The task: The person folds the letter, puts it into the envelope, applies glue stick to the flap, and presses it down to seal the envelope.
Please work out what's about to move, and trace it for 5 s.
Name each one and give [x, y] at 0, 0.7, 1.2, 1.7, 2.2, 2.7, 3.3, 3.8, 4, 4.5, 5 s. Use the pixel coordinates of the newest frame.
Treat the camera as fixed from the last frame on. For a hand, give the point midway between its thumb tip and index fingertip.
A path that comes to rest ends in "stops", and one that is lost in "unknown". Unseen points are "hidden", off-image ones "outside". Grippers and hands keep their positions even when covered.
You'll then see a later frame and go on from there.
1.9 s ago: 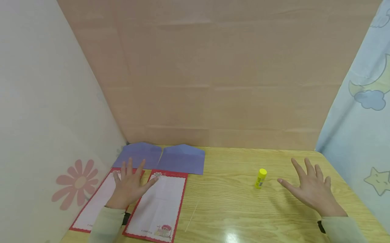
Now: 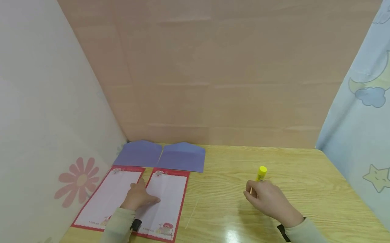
red-bordered letter paper: [160, 204] [164, 204] [168, 204] [185, 206] [202, 195] [210, 190] [211, 187] [213, 197] [215, 201] [212, 208] [214, 207]
left hand: [152, 194] [154, 193] [156, 196] [168, 197] [185, 190] [190, 186] [191, 191] stops
right hand: [250, 197] [247, 200] [247, 201] [246, 202] [235, 193] [236, 192] [238, 188] stops

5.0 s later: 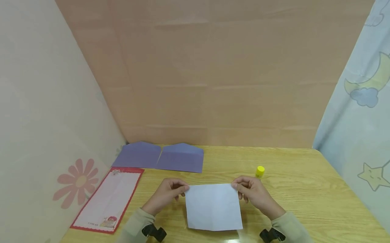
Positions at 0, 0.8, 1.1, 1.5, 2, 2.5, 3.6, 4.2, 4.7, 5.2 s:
red-bordered letter paper: [213, 207] [214, 199] [216, 199] [209, 201] [212, 212] [213, 210] [214, 197] [207, 204] [209, 199] [214, 189]
left hand: [191, 190] [204, 191] [209, 192] [208, 191] [215, 199] [214, 201] [201, 195] [205, 192] [203, 192] [198, 198]
right hand: [236, 188] [233, 184] [230, 183] [224, 186] [215, 193] [221, 190] [229, 188] [222, 194] [227, 191] [232, 182]

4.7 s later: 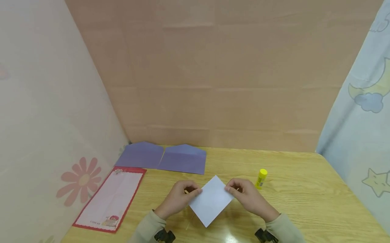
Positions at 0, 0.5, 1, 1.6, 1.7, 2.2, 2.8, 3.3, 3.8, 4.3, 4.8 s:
red-bordered letter paper: [211, 200] [216, 191] [212, 177] [221, 177] [221, 177] [224, 184] [224, 184] [226, 185] [226, 187] [228, 184] [230, 183]
purple envelope: [183, 160] [183, 160] [183, 160] [183, 160] [183, 160] [184, 160] [189, 169] [197, 186] [208, 201] [214, 205] [214, 204]
left hand: [205, 194] [200, 199] [202, 189] [204, 188] [198, 182] [182, 171] [187, 189] [195, 213] [202, 233] [198, 209] [197, 207]
right hand: [229, 193] [234, 184] [230, 186] [233, 184] [234, 184] [237, 188] [238, 187] [239, 188] [239, 189] [242, 187] [244, 186]

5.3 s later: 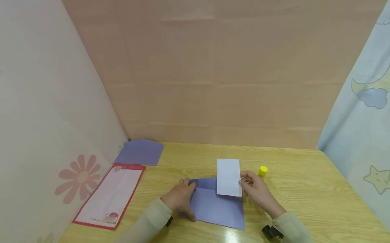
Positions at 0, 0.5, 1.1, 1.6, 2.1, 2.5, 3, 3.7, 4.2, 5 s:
red-bordered letter paper: [229, 178] [226, 177] [219, 181] [220, 187] [215, 190] [215, 192] [228, 166] [228, 170] hidden hidden
purple envelope: [216, 204] [219, 206] [220, 208] [221, 209] [222, 209] [222, 212] [221, 182] [218, 177] [219, 178] [219, 184]
left hand: [199, 209] [200, 208] [200, 208] [201, 209] [202, 209] [203, 206] [194, 174] [201, 183] [203, 183] [203, 188]
right hand: [243, 182] [240, 180] [232, 185] [233, 186] [227, 192] [225, 199] [236, 180] [235, 178] [234, 179] [228, 183]

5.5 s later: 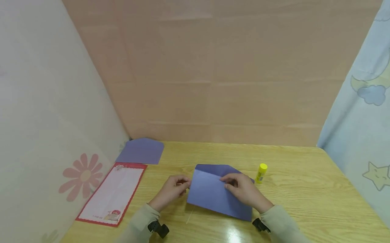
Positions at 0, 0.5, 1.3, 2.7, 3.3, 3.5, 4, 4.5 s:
purple envelope: [221, 192] [216, 185] [216, 183] [222, 177] stops
yellow glue stick: [261, 175] [261, 175] [261, 175] [261, 175] [246, 179] [237, 184] [220, 192] [218, 192]
yellow glue stick cap: [263, 167] [263, 167] [263, 167] [263, 168] [248, 168] [236, 171] [216, 177] [213, 177]
left hand: [194, 185] [193, 187] [195, 192] [202, 201] [215, 185] [220, 179] [223, 177] [220, 177]
right hand: [225, 186] [231, 187] [240, 199] [265, 175] [247, 179] [236, 183] [218, 194] [217, 194]

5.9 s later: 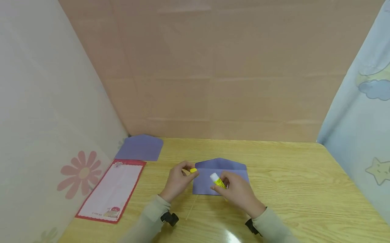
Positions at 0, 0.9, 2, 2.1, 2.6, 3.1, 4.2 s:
yellow glue stick: [219, 182] [224, 175] [197, 164] [196, 164] [199, 166] [205, 168] [222, 169]
yellow glue stick cap: [193, 171] [181, 180] stops
left hand: [200, 174] [188, 183] [209, 204] stops
right hand: [219, 190] [225, 173] [197, 168] [196, 168] [199, 171] [206, 173] [223, 174]

